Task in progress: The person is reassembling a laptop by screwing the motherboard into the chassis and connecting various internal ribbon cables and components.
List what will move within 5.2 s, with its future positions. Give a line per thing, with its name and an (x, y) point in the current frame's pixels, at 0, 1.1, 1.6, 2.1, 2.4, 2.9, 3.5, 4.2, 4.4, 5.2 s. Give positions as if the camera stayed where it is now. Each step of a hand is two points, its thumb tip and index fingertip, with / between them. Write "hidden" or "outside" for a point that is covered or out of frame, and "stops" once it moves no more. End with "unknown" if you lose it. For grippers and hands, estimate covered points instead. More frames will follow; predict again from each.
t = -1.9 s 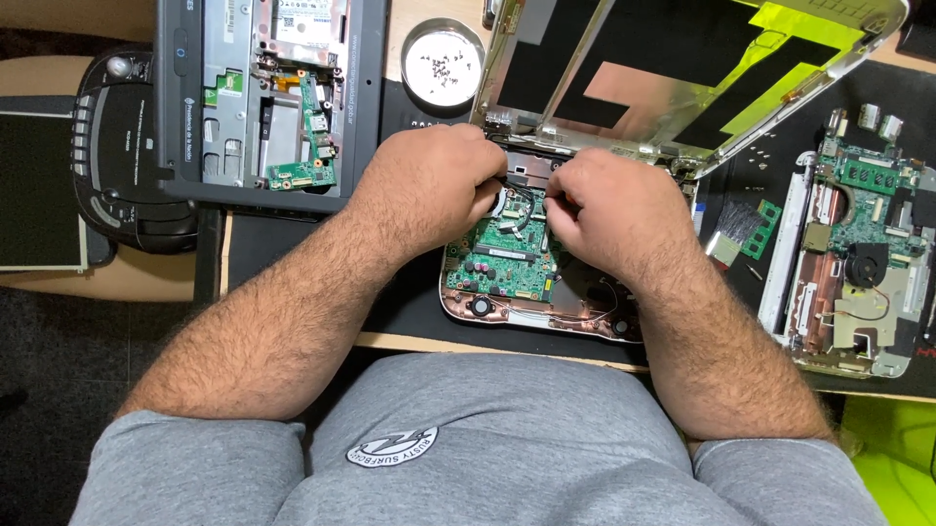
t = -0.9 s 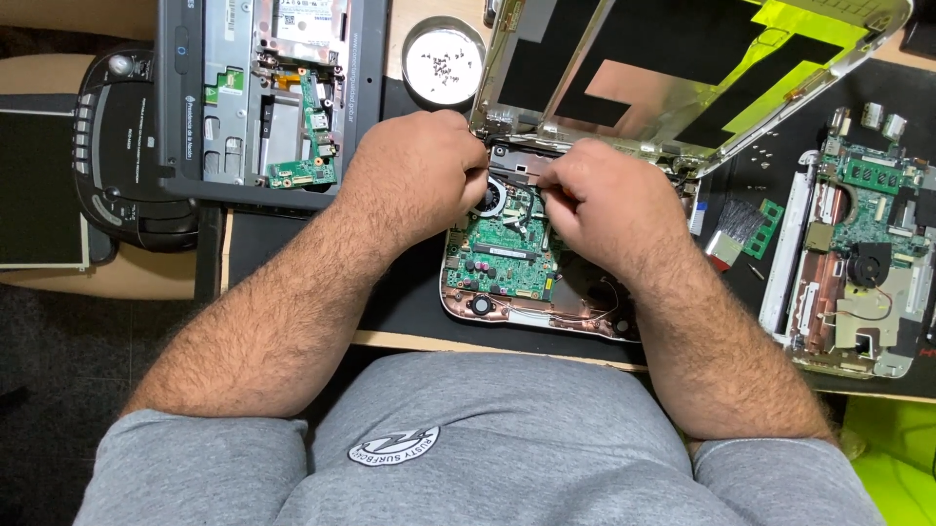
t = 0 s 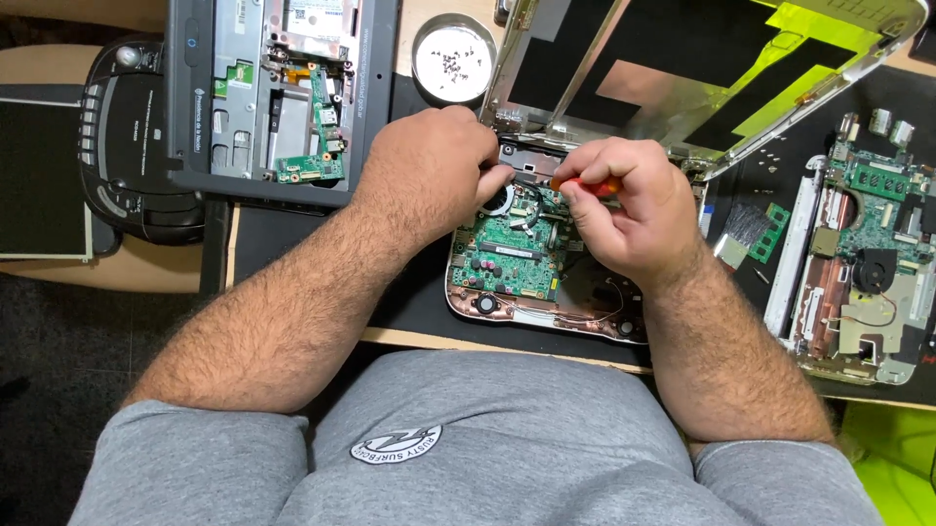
orange-handled screwdriver: (594, 187) (568, 192) hidden hidden hidden hidden hidden (546, 201) stops
black internal laptop cable: (532, 199) (532, 183) (535, 189) (524, 187) (518, 191) (516, 191) (512, 187) stops
left hand: (502, 167)/(483, 167) (519, 171)/(504, 170) (519, 171)/(509, 170) (515, 173)/(500, 173) (510, 169)/(495, 177) (507, 176)/(497, 180) (510, 186)/(498, 180) (507, 191)/(497, 178) (510, 190)/(499, 179) (488, 188)/(486, 172)
right hand: (560, 179)/(588, 176) (553, 191)/(571, 209) (582, 186)/(559, 188) (537, 184)/(543, 187) (525, 198)/(532, 199) (524, 200)/(532, 200) (527, 197)/(528, 195) (527, 199)/(534, 200) stops

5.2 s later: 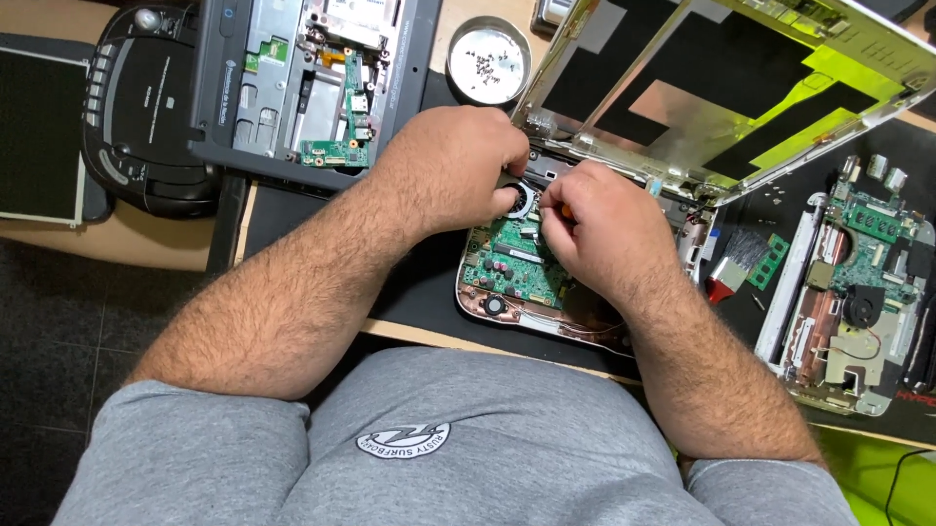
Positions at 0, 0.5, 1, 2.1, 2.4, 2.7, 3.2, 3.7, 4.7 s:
black internal laptop cable: (535, 187) (532, 185) (531, 181) (528, 179) (530, 176) (546, 198) (546, 200) stops
left hand: (512, 193)/(510, 177) (513, 192)/(512, 176) (514, 193)/(515, 177) (502, 179)/(501, 179) (507, 180)/(507, 168) (516, 179)/(511, 181) (520, 221)/(518, 219) (525, 218)/(523, 216) (524, 214)/(522, 220)
right hand: (544, 208)/(556, 210) (538, 206)/(550, 206) (539, 205)/(543, 207) (551, 219)/(533, 187) (547, 218)/(533, 185) (554, 236)/(556, 223) (546, 233)/(567, 236) stops

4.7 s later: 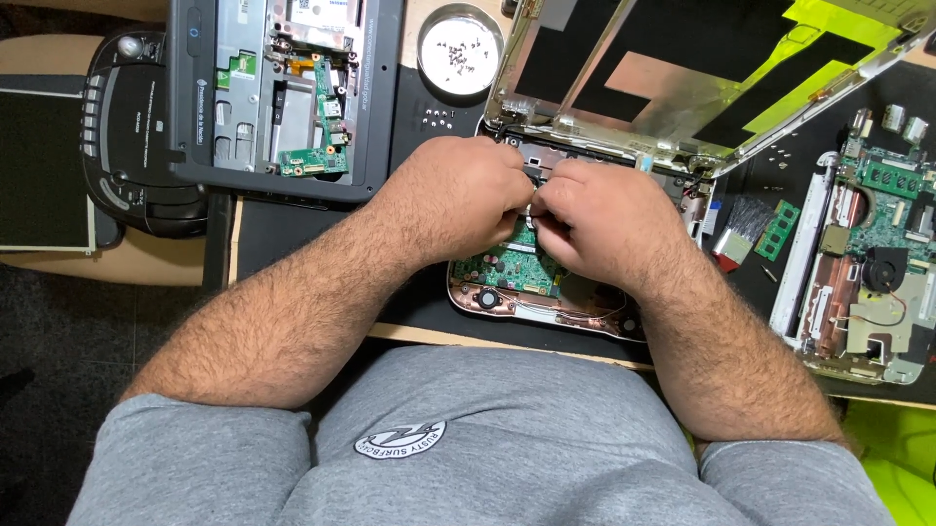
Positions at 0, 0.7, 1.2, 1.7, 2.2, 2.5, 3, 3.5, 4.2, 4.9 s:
black internal laptop cable: (534, 194) (534, 192) (535, 186) (536, 180) (537, 174) (539, 175) (535, 193) stops

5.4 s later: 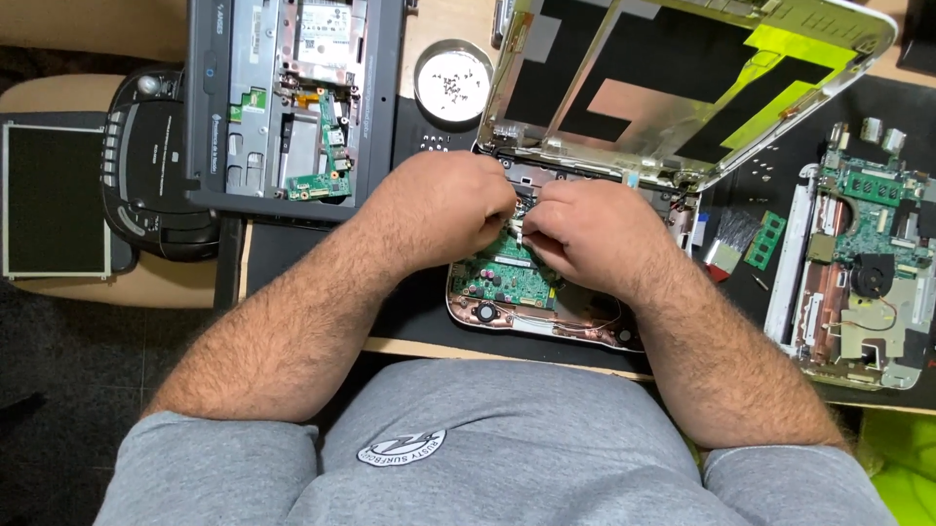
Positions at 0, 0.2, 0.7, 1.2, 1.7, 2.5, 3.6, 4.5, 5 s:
orange-handled screwdriver: hidden hidden hidden hidden (550, 228) (547, 229) (635, 192) (744, 308) (753, 322)
left hand: (495, 216)/(493, 217) (497, 214)/(486, 219) (501, 215)/(488, 221) (505, 218)/(497, 224) (505, 222)/(500, 223) (511, 220)/(501, 223) (485, 152)/(490, 153) (525, 206)/(522, 202) (526, 192)/(528, 195)
right hand: (524, 237)/(547, 234) (523, 236)/(545, 233) (525, 232)/(548, 232) (530, 232)/(538, 229) (527, 232)/(534, 227) (523, 230)/(536, 229) (606, 196)/(595, 181) (712, 342)/(714, 332) (695, 340)/(702, 325)

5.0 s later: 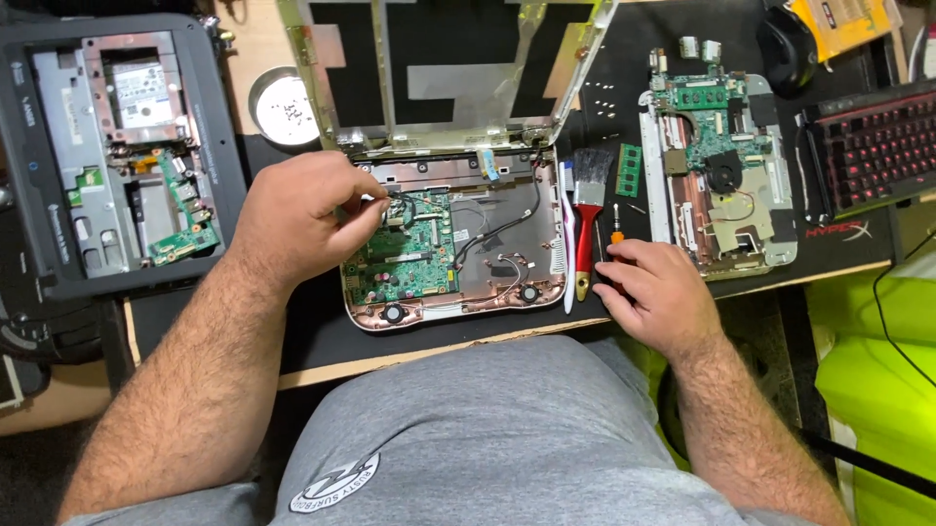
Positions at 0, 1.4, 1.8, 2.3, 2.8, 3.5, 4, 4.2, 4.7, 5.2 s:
laptop base with green motherboard: (722, 169) (722, 169) (722, 169) (722, 169) (722, 169) (711, 170) (728, 159) (744, 151) (832, 146) (856, 148)
black cooling fan with metal plate: (730, 196) (726, 195) (777, 183) (723, 199) (717, 198) (717, 198) (733, 191) (753, 185) (845, 179) (870, 180)
left hand: (381, 196)/(382, 198) (380, 204)/(380, 202) (382, 206)/(381, 204) (383, 208)/(382, 206) (383, 207)/(382, 204) (381, 209)/(380, 204) (382, 208)/(383, 206) (382, 209)/(383, 205) (396, 224)/(393, 220) (593, 353)/(634, 304)
right hand: (595, 283)/(596, 267) (692, 228)/(766, 181) (739, 216)/(797, 182) (690, 228)/(743, 194) (686, 271)/(781, 169) (663, 239)/(785, 164) (681, 233)/(794, 160) (695, 230)/(807, 159) (773, 224)/(892, 148) (796, 231)/(926, 146)

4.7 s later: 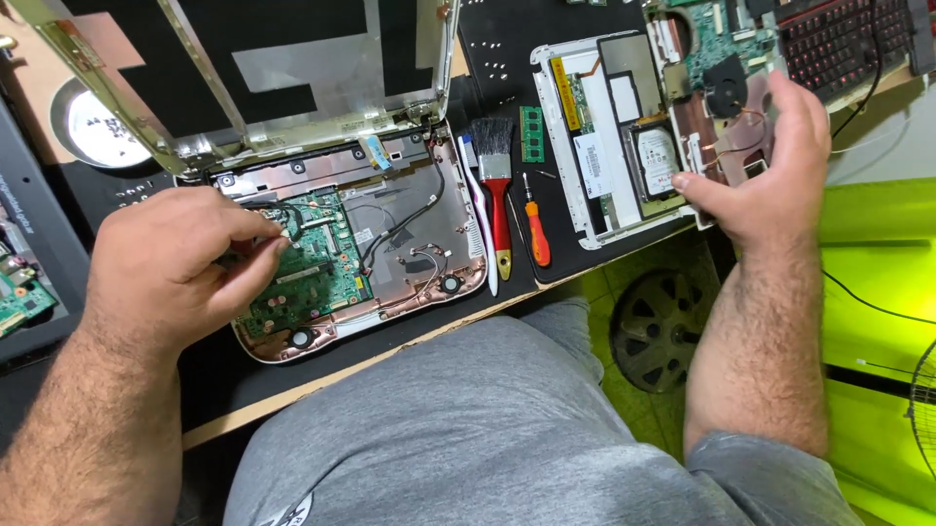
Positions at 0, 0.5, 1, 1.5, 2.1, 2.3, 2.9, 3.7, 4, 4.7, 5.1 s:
laptop base with green motherboard: (721, 80) (744, 79) (706, 89) (629, 115) (628, 109) (628, 109) (628, 109) (627, 114) (638, 109) (784, 50) (783, 57)
black cooling fan with metal plate: (736, 114) (757, 112) (718, 122) (640, 144) (645, 137) (715, 108) (649, 138) (644, 142) (654, 139) (802, 86) (801, 92)
left hand: (279, 237)/(276, 232) (521, 335)/(555, 276) (566, 383)/(570, 363) (555, 377)/(549, 355) (548, 374)/(542, 351) (543, 374)/(537, 352) (545, 376)/(544, 352) (545, 376)/(543, 354) (544, 376)/(542, 352) (539, 378)/(550, 354) (539, 377)/(550, 354)
right hand: (677, 169)/(774, 76) (698, 173)/(803, 70) (667, 181)/(757, 82) (603, 206)/(676, 110) (633, 172)/(682, 119) (685, 145)/(729, 104) (636, 176)/(680, 145) (602, 203)/(688, 98) (614, 199)/(702, 95) (722, 157)/(848, 28) (733, 165)/(847, 34)

